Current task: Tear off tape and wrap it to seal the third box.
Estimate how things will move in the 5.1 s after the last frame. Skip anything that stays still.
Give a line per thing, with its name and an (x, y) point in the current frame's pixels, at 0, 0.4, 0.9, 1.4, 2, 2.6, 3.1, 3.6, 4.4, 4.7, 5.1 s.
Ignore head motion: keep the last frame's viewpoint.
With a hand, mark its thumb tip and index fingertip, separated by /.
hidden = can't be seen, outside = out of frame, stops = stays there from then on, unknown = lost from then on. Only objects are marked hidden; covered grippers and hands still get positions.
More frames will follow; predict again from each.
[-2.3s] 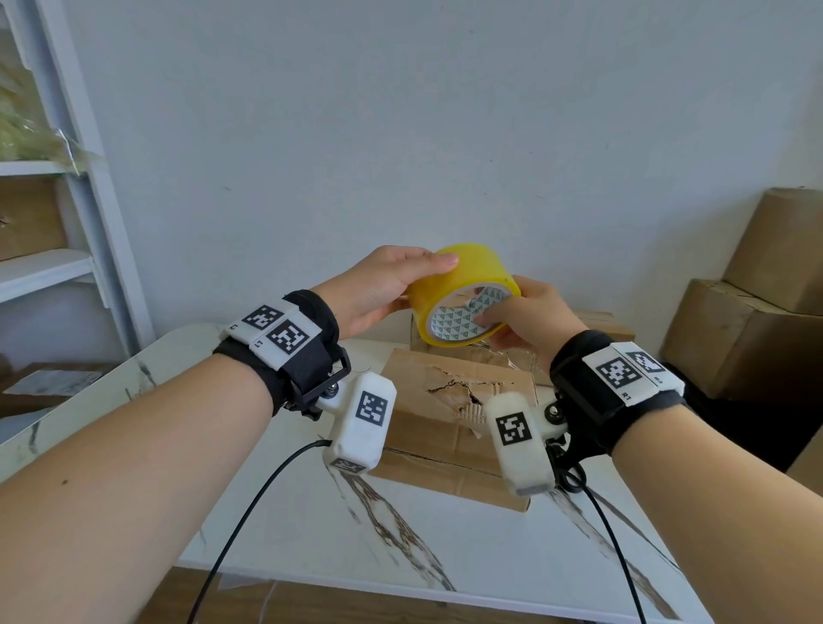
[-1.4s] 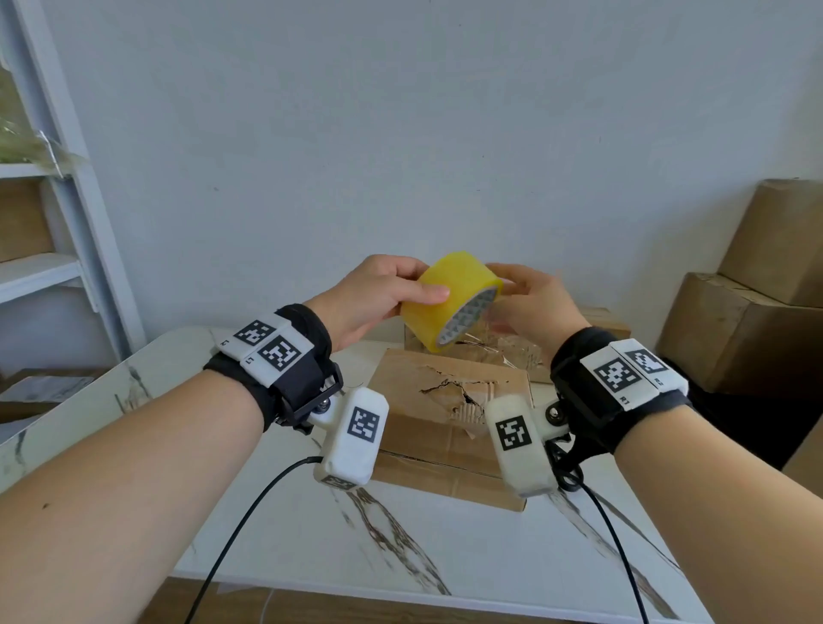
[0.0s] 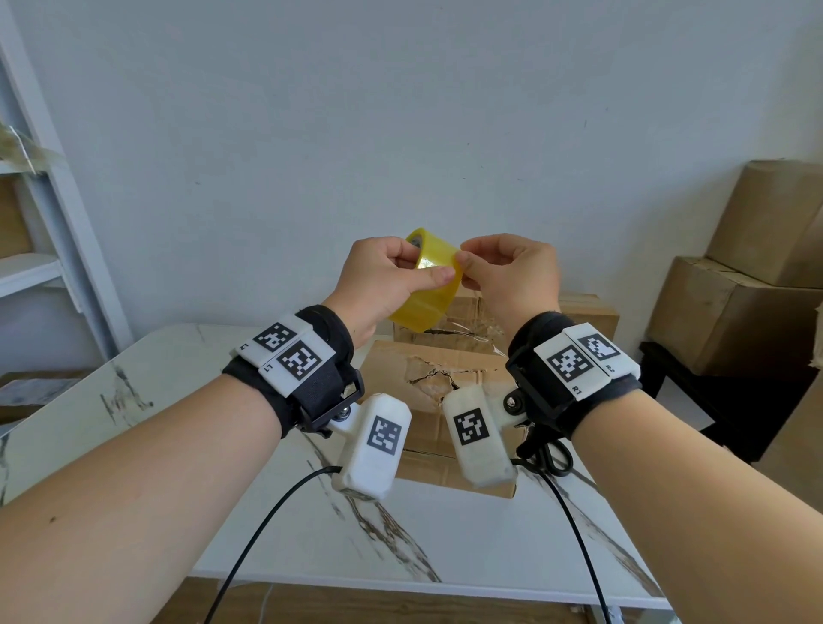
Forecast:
yellow tape roll: (428, 282) (424, 281) (425, 286) (422, 276) (436, 300) (435, 309) (441, 307) (442, 310) (452, 293) stops
left hand: (458, 267)/(439, 259) (450, 265)/(434, 259) (450, 269)/(436, 263) (424, 273)/(420, 266) (430, 264)/(426, 285) (417, 282)/(409, 283) (461, 280)/(456, 289) (462, 281)/(455, 290) (451, 271)/(453, 274) stops
right hand: (456, 253)/(460, 253) (453, 250)/(456, 253) (455, 253)/(457, 258) (458, 300)/(454, 228) (465, 306)/(463, 272) (463, 310)/(459, 274) (470, 308)/(466, 280) (467, 294)/(456, 266) (465, 299)/(465, 276) (463, 302)/(468, 262) (465, 293)/(465, 269)

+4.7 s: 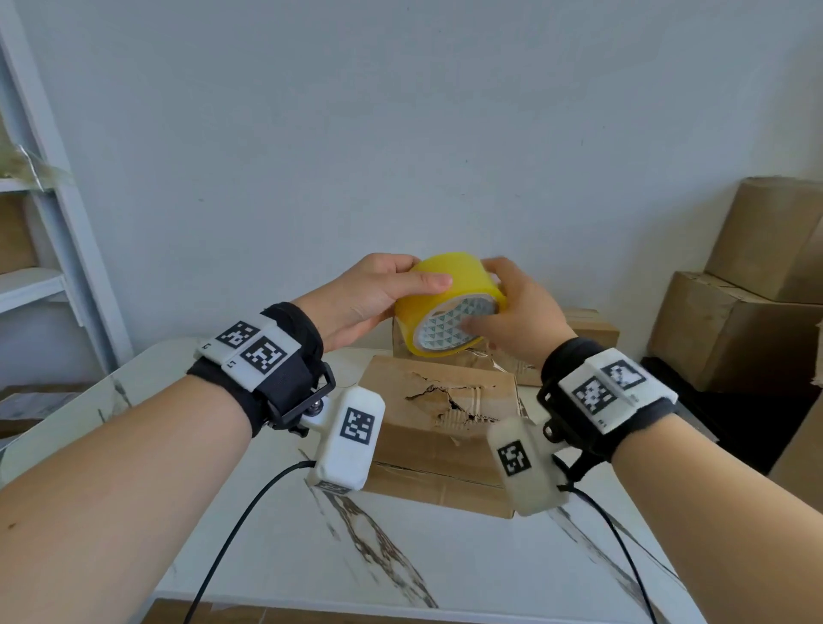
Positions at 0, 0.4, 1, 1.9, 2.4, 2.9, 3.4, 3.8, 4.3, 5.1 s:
yellow tape roll: (449, 305) (444, 307) (444, 308) (464, 309) (423, 315) (414, 307) (418, 299) (425, 301) stops
left hand: (451, 284)/(448, 290) (453, 287)/(451, 286) (456, 294)/(451, 294) (447, 318)/(458, 305) (446, 298)/(440, 293) (441, 293)/(426, 287) (443, 310)/(413, 303) (453, 313)/(427, 302) (452, 310)/(421, 307) (456, 297)/(441, 295)
right hand: (460, 318)/(466, 278) (463, 309)/(463, 285) (458, 317)/(466, 279) (477, 318)/(473, 307) (460, 285)/(455, 282) (453, 282)/(448, 275) (462, 289)/(452, 295) (466, 291)/(467, 294) (471, 293)/(459, 297) (461, 288)/(447, 272)

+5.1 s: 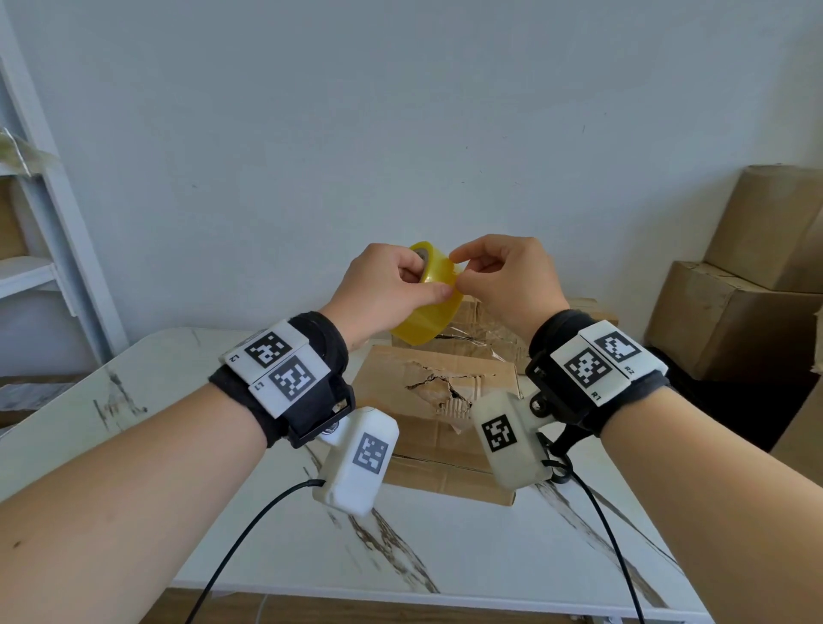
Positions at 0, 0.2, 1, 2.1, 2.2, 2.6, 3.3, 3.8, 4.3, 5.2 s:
yellow tape roll: (430, 295) (430, 294) (414, 295) (402, 285) (400, 280) (406, 283) (399, 285) (386, 290) (389, 291) (360, 301)
left hand: (458, 285)/(442, 283) (457, 281)/(444, 279) (438, 291)/(427, 285) (435, 303)/(404, 298) (433, 300)/(402, 294) (429, 310)/(403, 298) (425, 293)/(383, 302) (414, 282)/(373, 287) (416, 287)/(376, 292) (388, 271)/(364, 289)
right hand: (462, 276)/(448, 260) (463, 274)/(450, 258) (438, 286)/(436, 264) (443, 292)/(442, 300) (437, 290)/(439, 301) (425, 294)/(443, 300) (430, 295)/(430, 296) (400, 259)/(414, 250) (414, 279)/(415, 272) (408, 260)/(423, 268)

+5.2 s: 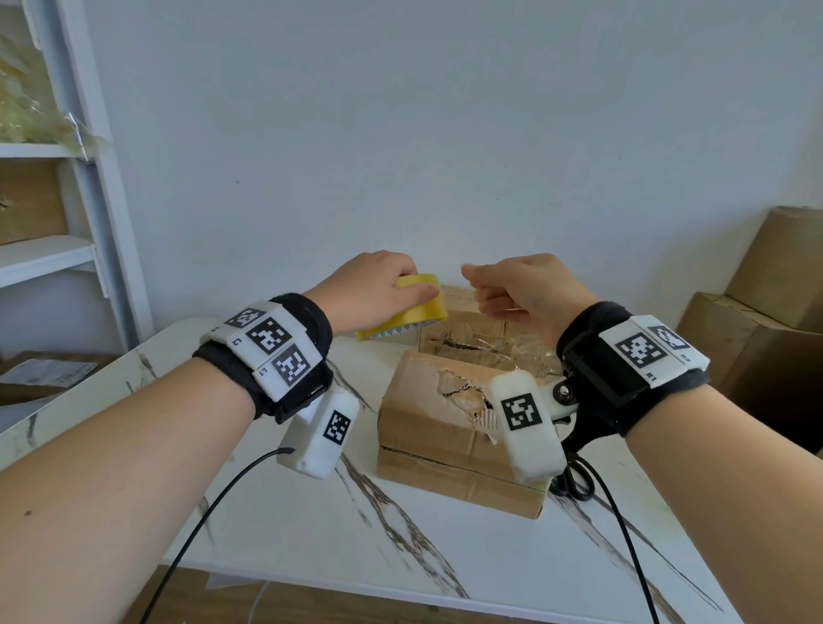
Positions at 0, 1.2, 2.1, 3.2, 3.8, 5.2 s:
yellow tape roll: (405, 308) (444, 292) (434, 290) (433, 299) (391, 312) (358, 335)
left hand: (436, 281)/(409, 296) (460, 294)/(441, 288) (455, 275)/(442, 281) (454, 281)/(438, 289) (439, 292)/(386, 286) (395, 281)/(364, 305)
right hand: (459, 272)/(473, 282) (484, 262)/(472, 267) (474, 252)/(469, 258) (460, 270)/(474, 282) (473, 310)/(475, 300) (507, 324)/(514, 327)

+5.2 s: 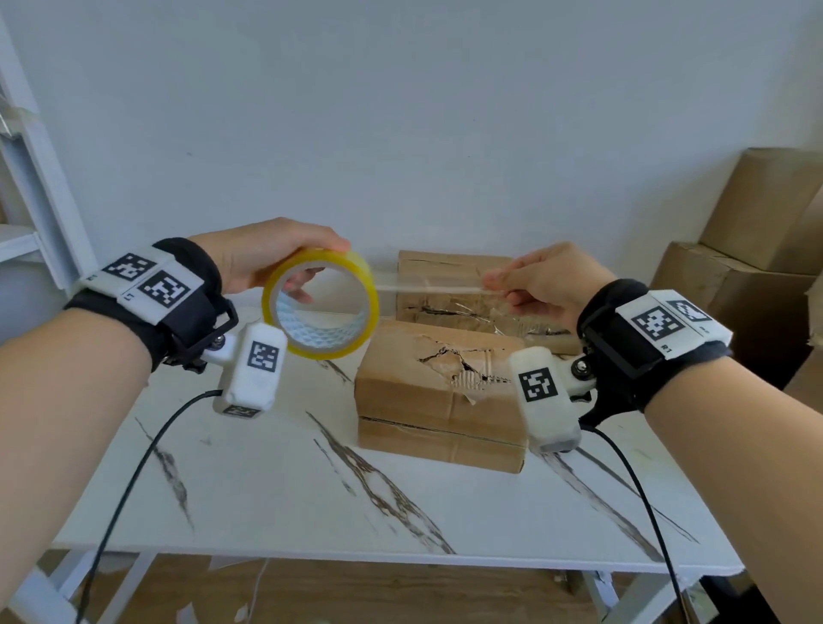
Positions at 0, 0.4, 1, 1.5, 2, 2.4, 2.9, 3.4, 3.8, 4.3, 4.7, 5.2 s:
yellow tape roll: (320, 302) (298, 341) (313, 332) (324, 356) (324, 378) (317, 342) stops
left hand: (359, 244)/(327, 271) (356, 309)/(301, 300) (372, 293)/(318, 291) (398, 327)/(328, 317) (409, 331)/(336, 348) (420, 334)/(416, 310) (423, 336)/(416, 312) (446, 347)/(408, 312) (440, 341)/(413, 312) (429, 336)/(411, 311) (424, 332)/(409, 318) (403, 325)/(406, 315)
right hand: (480, 283)/(487, 285) (547, 344)/(555, 348) (554, 335)/(561, 339) (553, 364)/(575, 369) (526, 382)/(542, 391) (533, 380)/(532, 354) (468, 338)/(470, 317) (469, 342)/(469, 318) (467, 351)/(479, 320) (476, 347)/(479, 319) (461, 331)/(476, 330) (465, 334)/(478, 314)

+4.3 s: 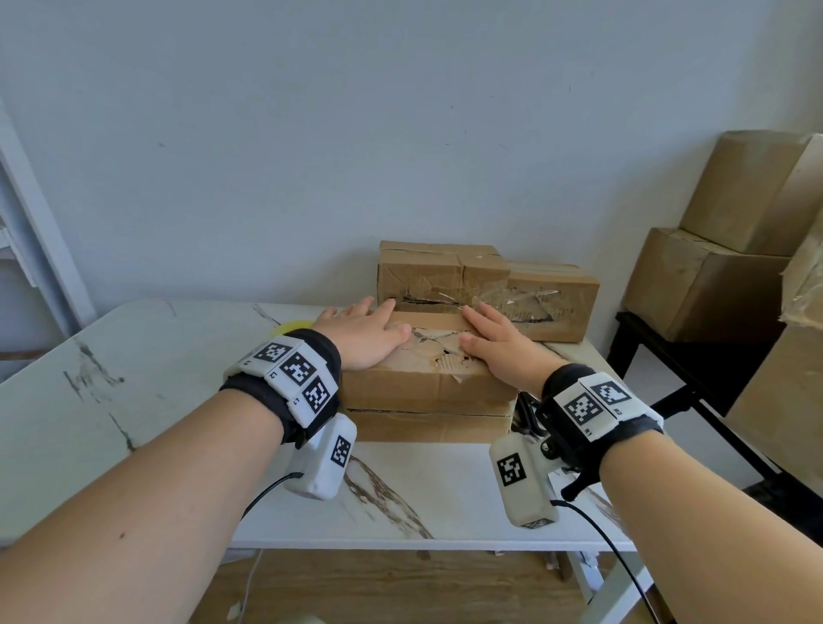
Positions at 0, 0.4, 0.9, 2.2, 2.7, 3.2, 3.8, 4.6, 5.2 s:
yellow tape roll: (293, 329) (293, 329) (293, 329) (271, 232) (428, 213) (358, 218) (317, 304) (338, 332) (332, 335)
torn cardboard box: (427, 376) (427, 376) (427, 376) (340, 335) (430, 336) (440, 335) (437, 341) (437, 343) (421, 339)
left hand: (407, 323)/(390, 299) (403, 319)/(390, 307) (381, 312)/(385, 303) (229, 181)/(261, 228) (417, 150)/(406, 200) (405, 159)/(354, 183) (382, 262)/(312, 274) (395, 273)/(336, 312) (388, 274)/(338, 305)
right hand: (455, 332)/(459, 306) (440, 318)/(457, 317) (444, 321)/(458, 301) (318, 303)/(328, 232) (411, 293)/(405, 268) (424, 287)/(432, 245) (438, 298)/(441, 251) (466, 253)/(444, 255) (381, 337)/(371, 255)

